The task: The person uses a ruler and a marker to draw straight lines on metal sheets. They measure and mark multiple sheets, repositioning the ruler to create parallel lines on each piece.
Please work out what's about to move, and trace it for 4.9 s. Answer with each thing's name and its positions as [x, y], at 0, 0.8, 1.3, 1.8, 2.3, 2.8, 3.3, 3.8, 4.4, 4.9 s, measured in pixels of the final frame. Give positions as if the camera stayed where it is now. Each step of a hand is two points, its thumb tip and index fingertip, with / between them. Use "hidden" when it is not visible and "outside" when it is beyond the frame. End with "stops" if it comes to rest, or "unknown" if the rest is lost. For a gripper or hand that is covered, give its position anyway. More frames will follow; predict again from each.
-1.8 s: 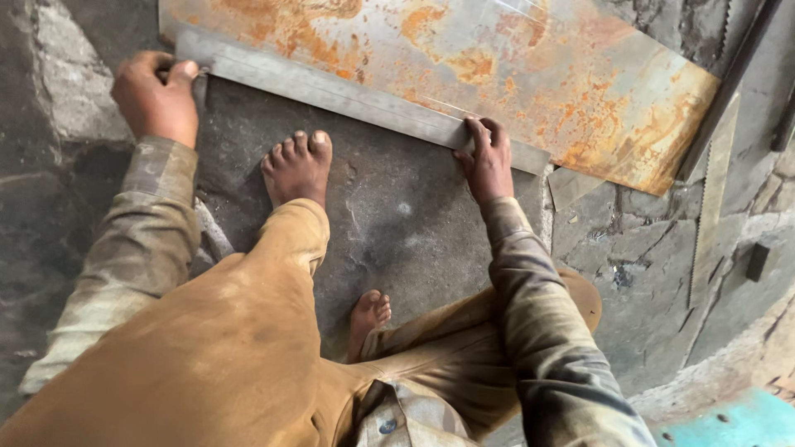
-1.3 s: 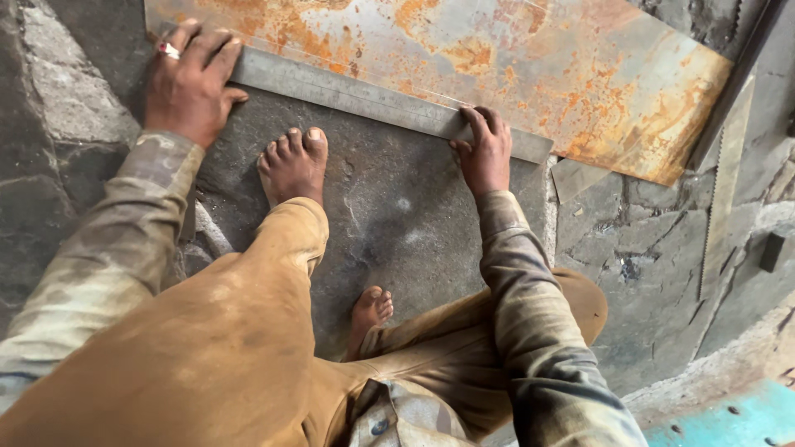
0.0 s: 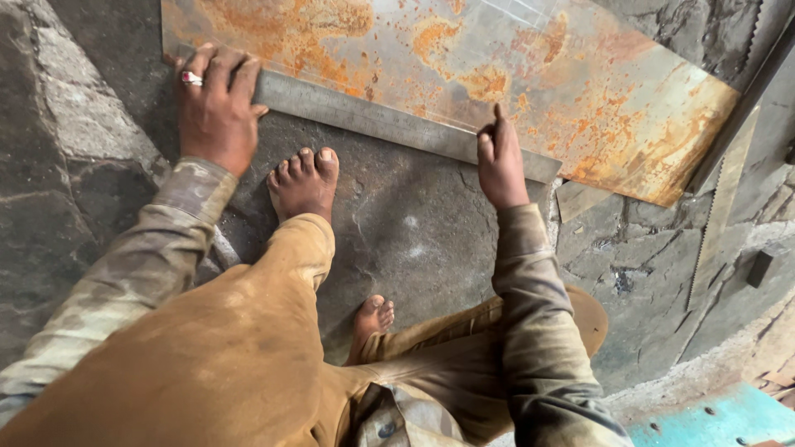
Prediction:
L-shaped steel ruler: [370, 119] [369, 117] [366, 117] [376, 169] [376, 169] [376, 169] [376, 169] [376, 169] [376, 169] [370, 157]
long rusty metal sheet: [460, 68] [460, 68] [460, 68] [475, 75] [480, 54] outside outside outside stops
shiny rectangular metal sheet: hidden hidden hidden hidden hidden [510, 427] [455, 367] [517, 395] outside outside
small dark marker: [498, 112] hidden hidden hidden hidden [653, 306] hidden hidden hidden hidden
left hand: [267, 110]/[254, 69] [334, 142]/[345, 115] [319, 122]/[327, 103] unknown
right hand: [473, 139]/[486, 104] [414, 101]/[396, 99] [442, 110]/[431, 102] [455, 131]/[456, 125] [457, 122]/[456, 116] [659, 317]/[666, 304] [427, 362]/[411, 366] [506, 362]/[484, 349] [649, 168]/[642, 138] [398, 176]/[419, 134]

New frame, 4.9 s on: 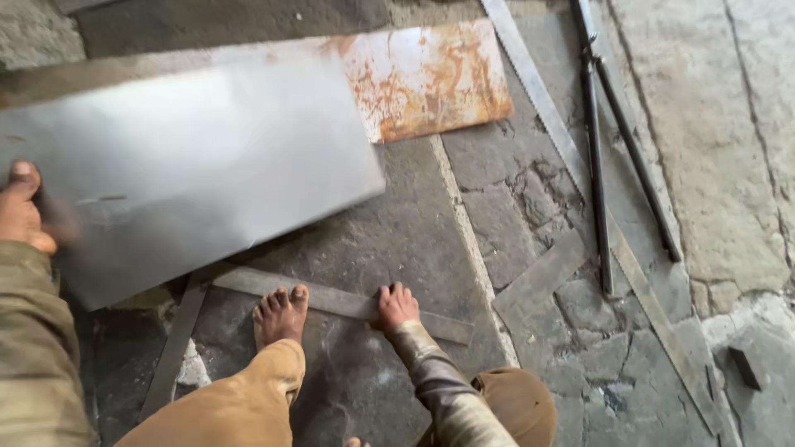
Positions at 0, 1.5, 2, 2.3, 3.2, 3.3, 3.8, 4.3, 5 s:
L-shaped steel ruler: [338, 302] [432, 197] [420, 218] [397, 253] [391, 254] [391, 254] [385, 252] [388, 258] [393, 246]
shiny rectangular metal sheet: [199, 174] [272, 196] [273, 276] stops
left hand: [34, 162]/[32, 165] [178, 266]/[151, 244] [184, 338]/[167, 345] [242, 251]/[226, 223] [243, 249]/[235, 235] [245, 249]/[234, 235] [242, 253]/[230, 242] [240, 252]/[228, 242] [251, 253]/[234, 239]
right hand: [364, 317]/[376, 280] [479, 282]/[485, 251] [470, 303]/[477, 277] [425, 331]/[438, 308] [412, 326]/[437, 306] [402, 305]/[416, 284] [329, 208]/[320, 198] [326, 210]/[319, 207] [334, 206]/[325, 196]

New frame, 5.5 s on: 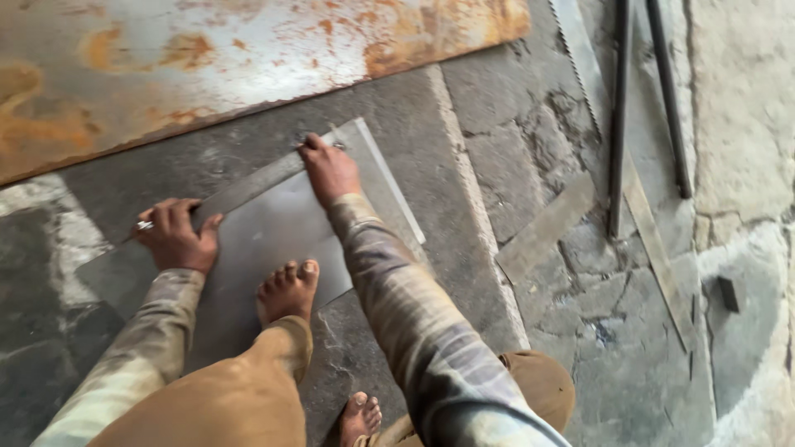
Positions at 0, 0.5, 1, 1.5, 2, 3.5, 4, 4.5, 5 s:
L-shaped steel ruler: [385, 205] [381, 203] [385, 225] [381, 201] [373, 200] [373, 207] [406, 227] stops
shiny rectangular metal sheet: [257, 248] [257, 248] [257, 248] [257, 248] [257, 248] [305, 226] [348, 260] stops
small dark marker: hidden hidden hidden [369, 130] [352, 127] hidden hidden hidden hidden
left hand: [219, 218]/[196, 210] [236, 223]/[220, 210] [371, 214]/[352, 149] [379, 213]/[355, 145] [374, 212]/[354, 147] [207, 271]/[168, 242] [227, 183]/[215, 158] [289, 153]/[292, 162] [292, 155]/[295, 166]
right hand: [308, 155]/[303, 154] [306, 158]/[298, 155] [304, 156]/[292, 139] [378, 140]/[371, 122] [355, 134]/[352, 125] [399, 245]/[411, 230] [420, 253]/[427, 234] [436, 247]/[439, 228] [434, 251]/[440, 228]

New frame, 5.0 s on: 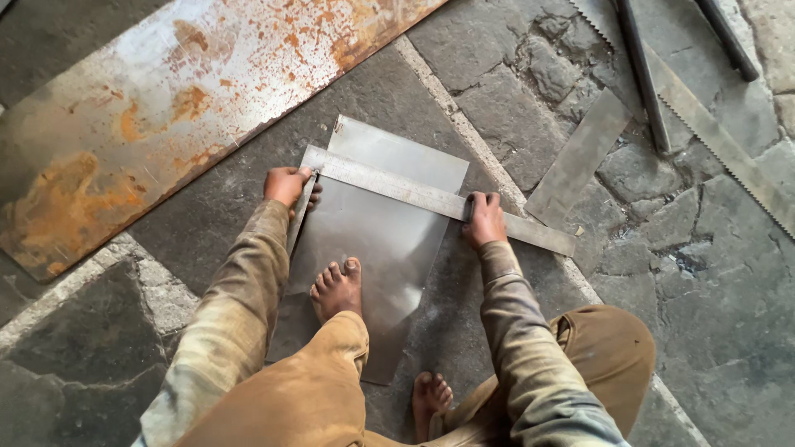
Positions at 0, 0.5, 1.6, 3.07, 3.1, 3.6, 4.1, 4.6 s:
L-shaped steel ruler: [435, 201] [447, 207] [450, 208] [453, 208] [458, 209] [469, 213] [467, 212] [451, 212]
small dark marker: hidden [405, 175] [378, 116] hidden hidden hidden hidden [452, 194]
left hand: [309, 166]/[315, 175] [308, 166]/[315, 177] [309, 173]/[315, 183] [336, 183]/[344, 189] [342, 184]/[349, 190] [353, 185]/[358, 192] [351, 185]/[355, 191] [345, 184]/[350, 190]
right hand: [470, 219]/[469, 195] [398, 181]/[400, 175] [371, 123]/[369, 126] [450, 223]/[457, 191] [461, 228]/[464, 195] [487, 231]/[475, 200] [486, 232]/[475, 198] [449, 198]/[448, 190]

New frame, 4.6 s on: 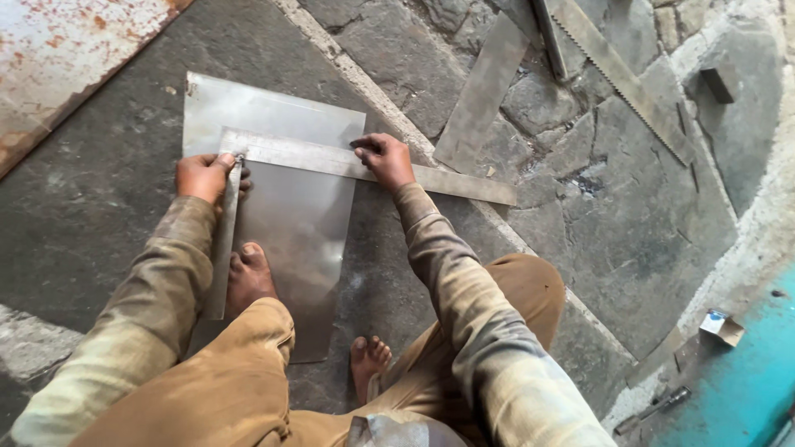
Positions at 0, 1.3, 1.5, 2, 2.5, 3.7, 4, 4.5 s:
L-shaped steel ruler: [363, 166] [361, 168] [362, 168] [364, 167] [365, 166] [383, 12] [373, 23] [374, 40]
small dark marker: [360, 147] [344, 140] [344, 140] [353, 141] [390, 98] hidden hidden hidden
left hand: [232, 152]/[240, 157] [228, 155]/[235, 161] [228, 155]/[235, 160] [232, 152]/[239, 158] [230, 151]/[237, 157] [224, 230]/[181, 222] [233, 217]/[190, 224] [240, 199]/[185, 191]
right hand: [358, 151]/[356, 143] [344, 149]/[342, 141] [343, 147]/[341, 140] [353, 151]/[352, 142] [380, 108]/[379, 107] [428, 85]/[422, 62] [415, 86]/[406, 60] [413, 94]/[405, 63]

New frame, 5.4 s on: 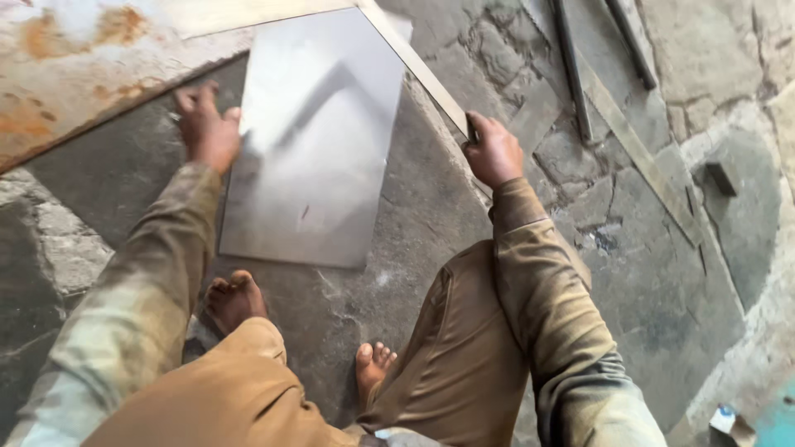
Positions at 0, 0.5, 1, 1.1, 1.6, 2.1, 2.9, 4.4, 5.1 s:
L-shaped steel ruler: [447, 106] [378, 191] [352, 215] [353, 213] [353, 212] [351, 212] [358, 214] [342, 210] [394, 216]
small dark marker: hidden hidden hidden hidden hidden [354, 191] [260, 178] [318, 147] hidden
left hand: [235, 107]/[222, 92] [200, 180]/[215, 183] [215, 198]/[227, 204] [214, 199]/[227, 205] [212, 201]/[223, 210] [213, 198]/[224, 209] [214, 202]/[227, 211] [212, 199]/[224, 208] [273, 206]/[284, 209]
right hand: [469, 142]/[468, 113] [385, 187]/[374, 173] [370, 217]/[354, 197] [369, 218]/[355, 197] [368, 218]/[356, 197] [351, 209]/[347, 178] [261, 183]/[261, 177] [321, 154]/[320, 151] [411, 225]/[394, 203]

